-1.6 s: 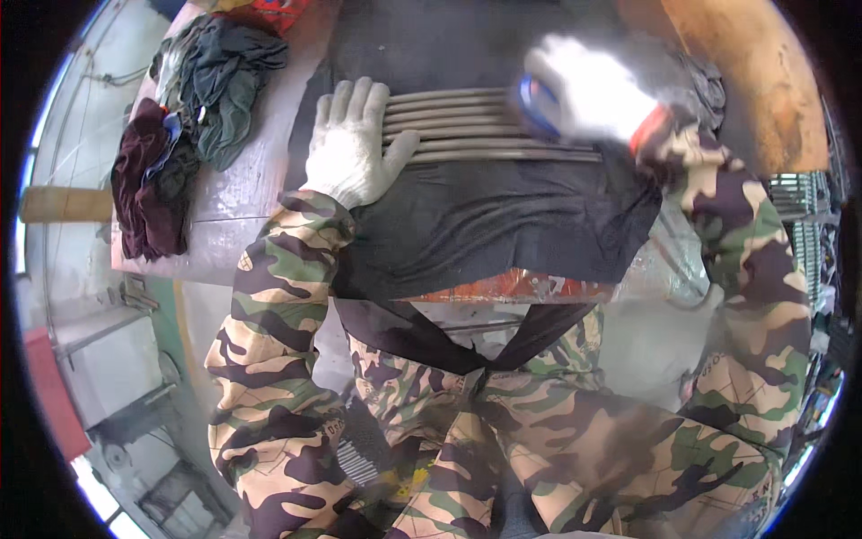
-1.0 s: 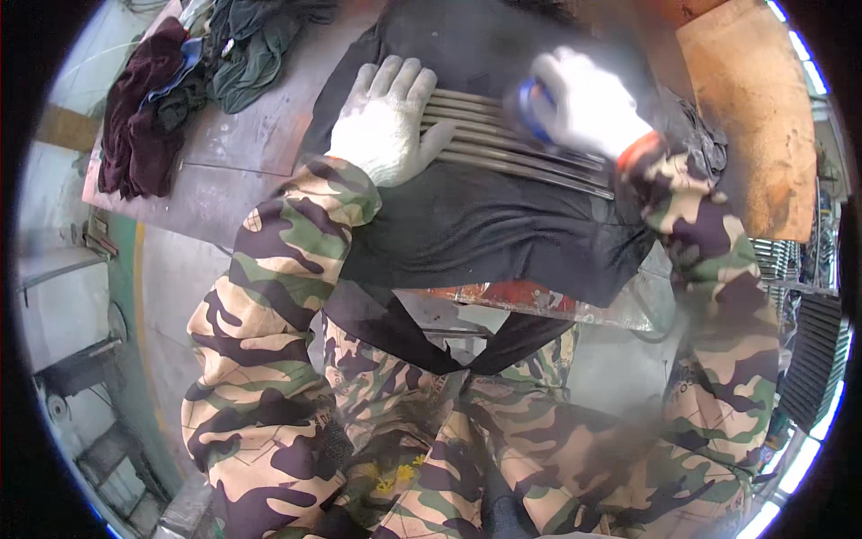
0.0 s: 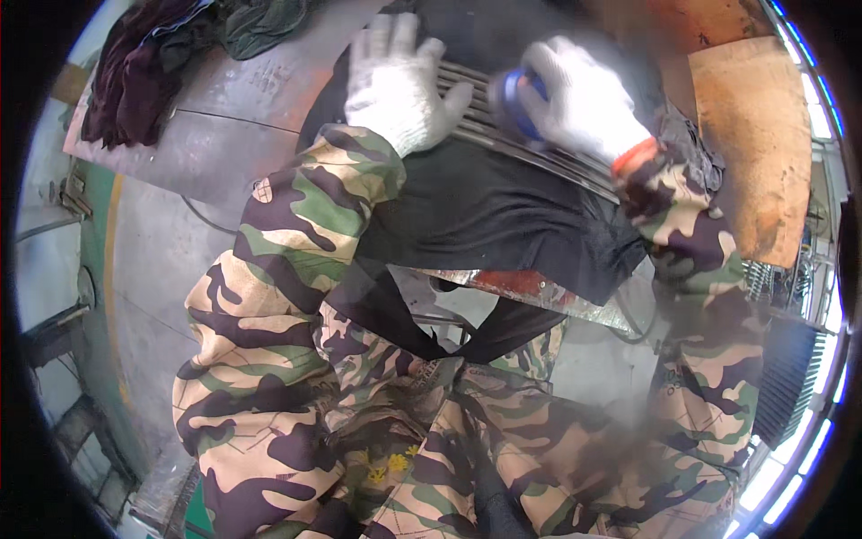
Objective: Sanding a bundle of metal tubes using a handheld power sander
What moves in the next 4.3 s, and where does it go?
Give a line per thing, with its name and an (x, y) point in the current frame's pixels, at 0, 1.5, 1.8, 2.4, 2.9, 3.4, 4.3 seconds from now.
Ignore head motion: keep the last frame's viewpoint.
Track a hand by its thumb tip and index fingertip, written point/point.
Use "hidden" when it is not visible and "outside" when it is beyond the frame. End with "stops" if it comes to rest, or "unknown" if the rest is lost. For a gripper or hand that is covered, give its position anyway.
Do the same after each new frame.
blue handheld power sander: (521, 104) (518, 117) (533, 101) (549, 107) (538, 115) (581, 146) (596, 159)
bundle of metal tubes: (488, 115) (479, 107) (491, 118) (495, 130) (481, 104) (496, 118) (506, 120)
left hand: (451, 80)/(433, 36) (444, 65)/(438, 30) (448, 76)/(446, 35) (428, 83)/(426, 42) (438, 62)/(432, 24) (436, 68)/(427, 27) (441, 63)/(433, 24)
right hand: (532, 85)/(532, 64) (530, 91)/(530, 72) (539, 86)/(545, 71) (541, 79)/(551, 77) (556, 100)/(561, 93) (593, 135)/(602, 126) (610, 148)/(617, 136)

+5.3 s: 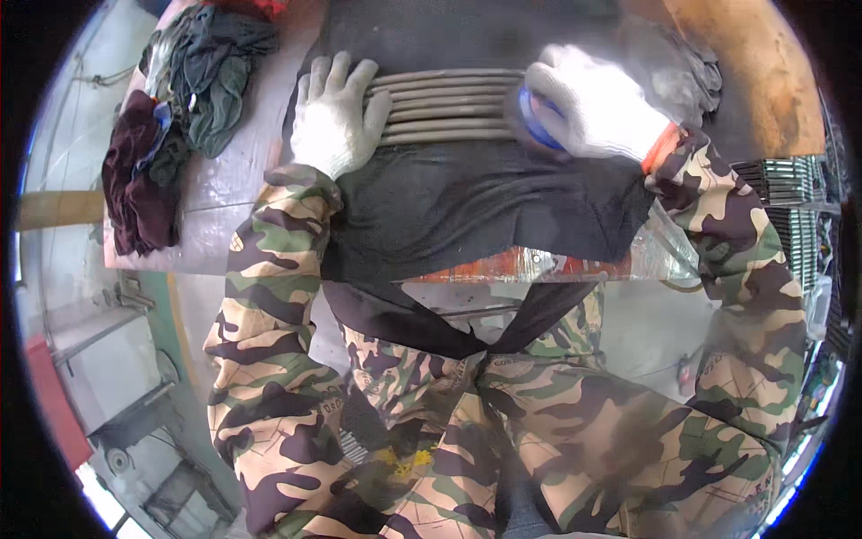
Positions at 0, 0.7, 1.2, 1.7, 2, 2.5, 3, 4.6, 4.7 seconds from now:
blue handheld power sander: (543, 116) (463, 107) (469, 55) (455, 84) (462, 61) (450, 80) (459, 65) hidden hidden
bundle of metal tubes: (458, 106) (433, 98) (454, 95) (436, 104) (454, 93) (446, 109) (454, 113) (451, 113) (457, 109)
left hand: (379, 94)/(365, 61) (400, 76)/(386, 45) (397, 62)/(375, 39) (394, 66)/(371, 40) (393, 62)/(374, 36) (400, 88)/(389, 58) (393, 78)/(376, 50) (355, 82)/(341, 56) (358, 80)/(346, 54)
right hand: (547, 96)/(539, 71) (467, 81)/(458, 60) (454, 39)/(457, 22) (450, 59)/(451, 39) (451, 31)/(461, 18) (444, 50)/(450, 32) (464, 49)/(474, 38) (443, 51)/(454, 50) (446, 47)/(458, 47)

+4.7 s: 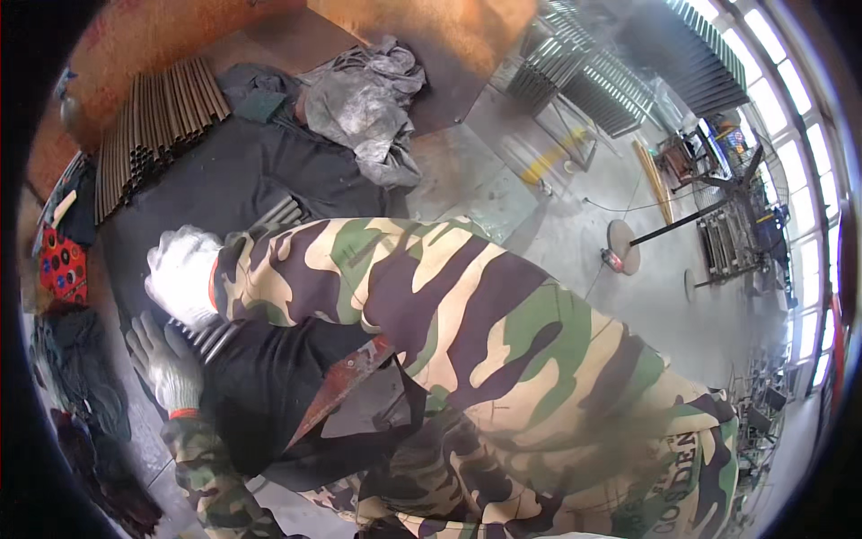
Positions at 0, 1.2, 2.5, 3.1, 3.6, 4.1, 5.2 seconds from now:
blue handheld power sander: hidden (235, 246) (272, 216) (274, 217) (262, 278) (205, 281) (218, 292)
bundle of metal tubes: (236, 287) (235, 284) (250, 267) (244, 278) (232, 292) (222, 305) (225, 306)
left hand: (161, 326)/(139, 310) (173, 303)/(152, 298) (176, 308)/(152, 297) (182, 320)/(164, 304) (188, 311)/(171, 297) (181, 320)/(165, 302) (194, 317)/(166, 298)
right hand: (182, 266)/(189, 257) (229, 235)/(225, 216) (264, 200)/(265, 184) (268, 207)/(256, 194) (254, 256)/(239, 241) (195, 275)/(187, 261) (199, 279)/(192, 262)

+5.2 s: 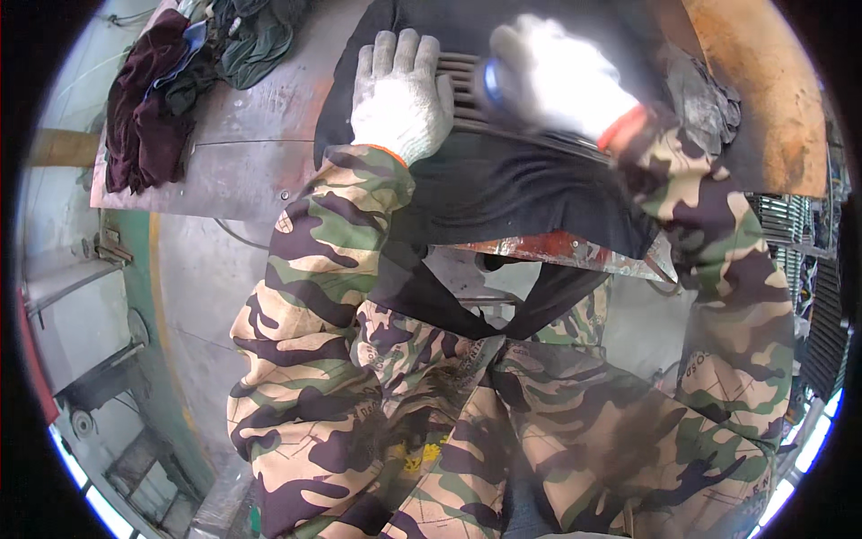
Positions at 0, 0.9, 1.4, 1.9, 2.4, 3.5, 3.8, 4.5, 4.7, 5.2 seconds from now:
blue handheld power sander: (500, 85) (492, 67) (484, 87) (531, 71) (573, 115) (605, 114) (590, 105) (534, 82) (537, 93) (567, 108)
bundle of metal tubes: (478, 100) (474, 90) (457, 88) (498, 91) (497, 94) (515, 110) (513, 110) (505, 113) (496, 120) (489, 125)
left hand: (436, 77)/(429, 38) (424, 49)/(415, 24) (419, 51)/(411, 23) (427, 50)/(426, 32) (417, 50)/(414, 37) (426, 74)/(420, 40) (433, 82)/(427, 43) (424, 88)/(423, 52) (422, 96)/(422, 57) (401, 110)/(405, 65)
right hand: (501, 59)/(503, 42) (489, 43)/(508, 36) (491, 60)/(506, 50) (533, 47)/(546, 40) (580, 96)/(588, 85) (606, 106)/(610, 94) (588, 92)/(584, 72) (533, 71)/(526, 50) (546, 81)/(538, 62) (501, 91)/(502, 90)

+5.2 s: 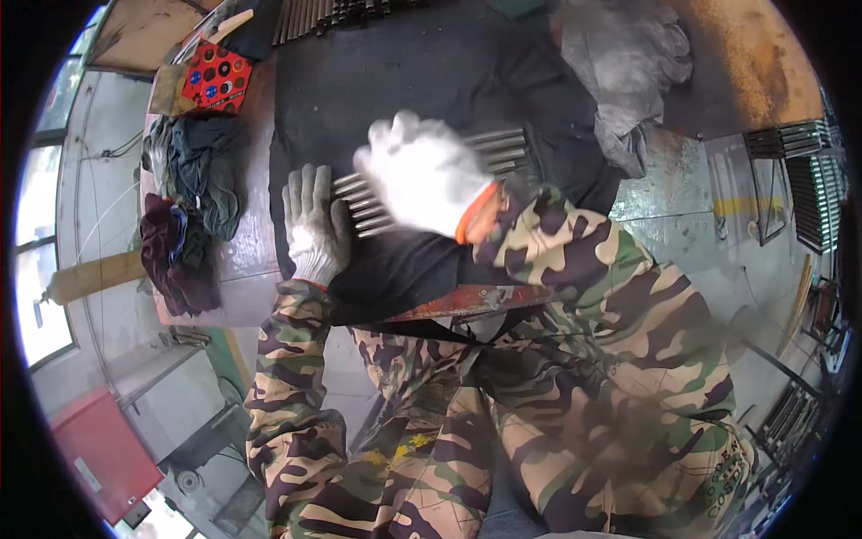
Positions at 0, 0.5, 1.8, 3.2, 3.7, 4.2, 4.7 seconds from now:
blue handheld power sander: (459, 147) (495, 147) (506, 164) (423, 172) (412, 169) (395, 157) (384, 176)
bundle of metal tubes: (415, 179) (430, 189) (426, 189) (405, 190) (398, 197) (399, 184) (397, 202)
left hand: (337, 203)/(323, 167) (355, 202)/(338, 164) (350, 177)/(328, 154) (358, 177)/(338, 151) (348, 183)/(318, 163) (350, 166)/(332, 142) (353, 191)/(335, 167)
right hand: (381, 174)/(388, 167) (501, 130)/(495, 112) (502, 136)/(504, 121) (417, 157)/(417, 140) (408, 150)/(397, 133) (385, 141)/(385, 125) (374, 154)/(386, 143)

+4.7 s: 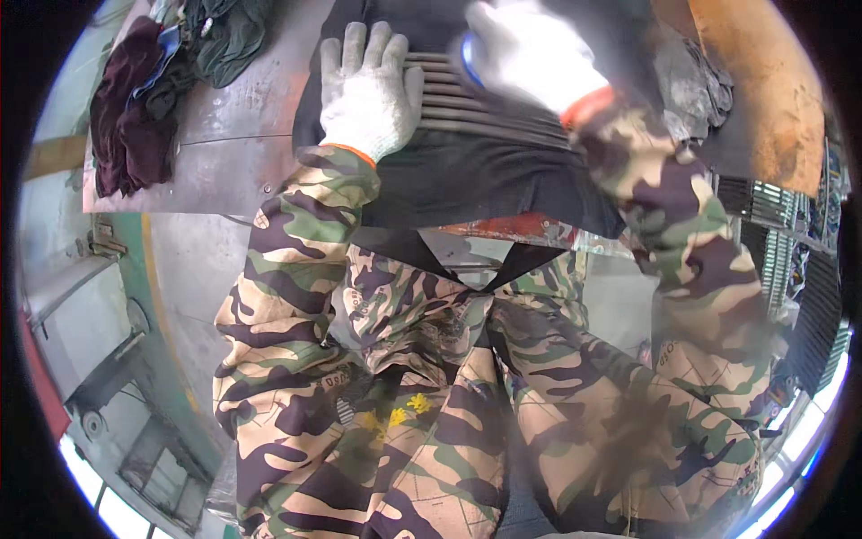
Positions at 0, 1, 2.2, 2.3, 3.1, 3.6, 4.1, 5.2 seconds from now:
blue handheld power sander: (477, 59) (460, 50) (578, 100) (582, 87) (574, 85) (538, 78) (541, 57) (484, 69)
bundle of metal tubes: (461, 98) (457, 108) (486, 98) (487, 109) (489, 105) (487, 86) (491, 96) (453, 75)
left hand: (413, 68)/(406, 34) (411, 74)/(401, 38) (393, 49)/(374, 21) (397, 57)/(380, 26) (404, 54)/(389, 25) (414, 34)/(397, 7) (421, 43)/(409, 18) (425, 28)/outside
right hand: (481, 32)/(497, 30) (472, 29)/(480, 23) (584, 85)/(589, 74) (591, 74)/(597, 67) (581, 75)/(582, 62) (550, 59)/(547, 45) (552, 37)/(564, 35) (488, 44)/(504, 35)

